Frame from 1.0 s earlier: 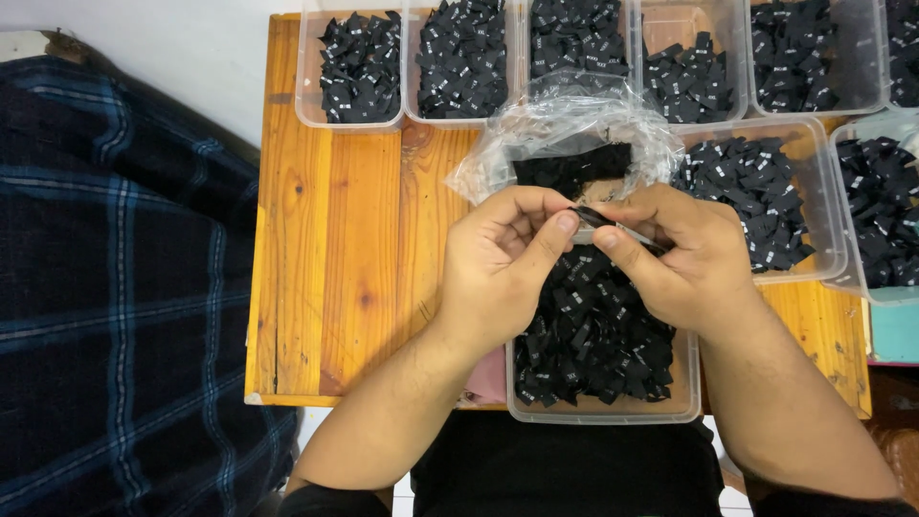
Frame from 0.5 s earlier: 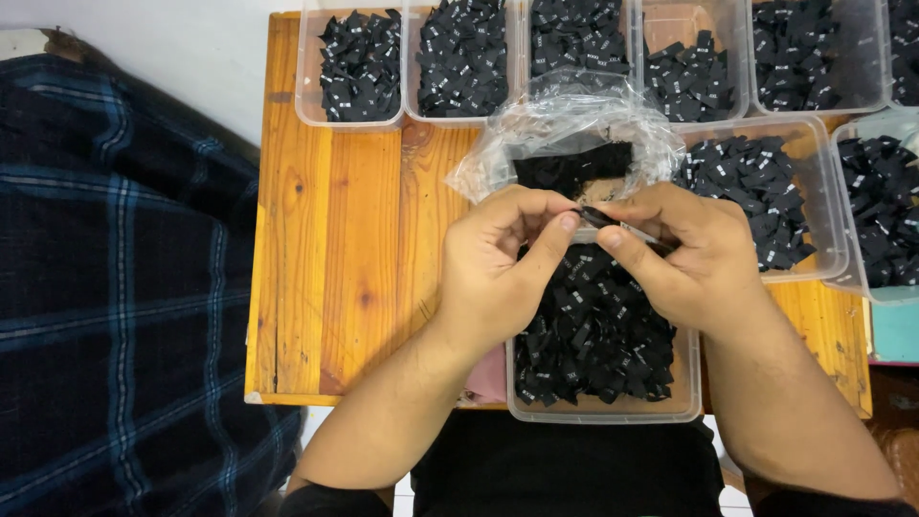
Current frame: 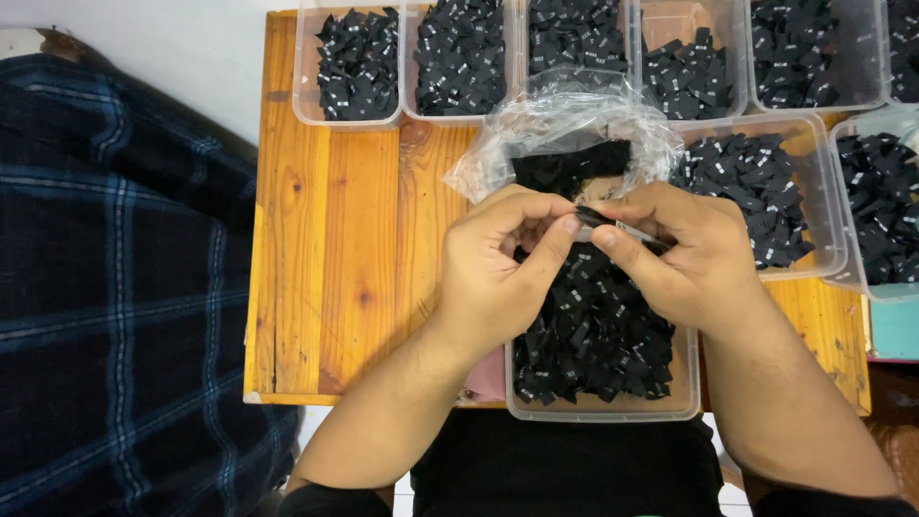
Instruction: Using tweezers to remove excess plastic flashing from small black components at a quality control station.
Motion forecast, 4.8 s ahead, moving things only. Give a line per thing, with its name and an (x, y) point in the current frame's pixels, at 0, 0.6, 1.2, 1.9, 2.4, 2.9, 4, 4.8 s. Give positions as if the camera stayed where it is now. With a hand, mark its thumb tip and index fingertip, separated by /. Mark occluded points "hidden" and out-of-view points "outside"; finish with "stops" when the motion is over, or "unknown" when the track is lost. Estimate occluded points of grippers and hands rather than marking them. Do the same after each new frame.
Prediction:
black thread snips: (620, 228) (621, 230) (638, 203) (690, 224) (675, 213) (677, 213) (617, 238) (636, 196)
small black label: (574, 217) (575, 219) (575, 210) (624, 262) (610, 251) (595, 229) (581, 229) (580, 216)
left hand: (572, 220)/(576, 218) (570, 223)/(576, 224) (567, 216)/(576, 204) (601, 270)/(617, 267) (605, 261)/(615, 265) (589, 233)/(593, 221) (575, 227)/(582, 224) (567, 223)/(583, 200)
right hand: (601, 232)/(606, 213) (599, 234)/(604, 215) (618, 207)/(626, 180) (627, 249)/(617, 248) (607, 238)/(608, 236) (603, 229)/(607, 225) (594, 241)/(589, 223) (616, 202)/(601, 187)

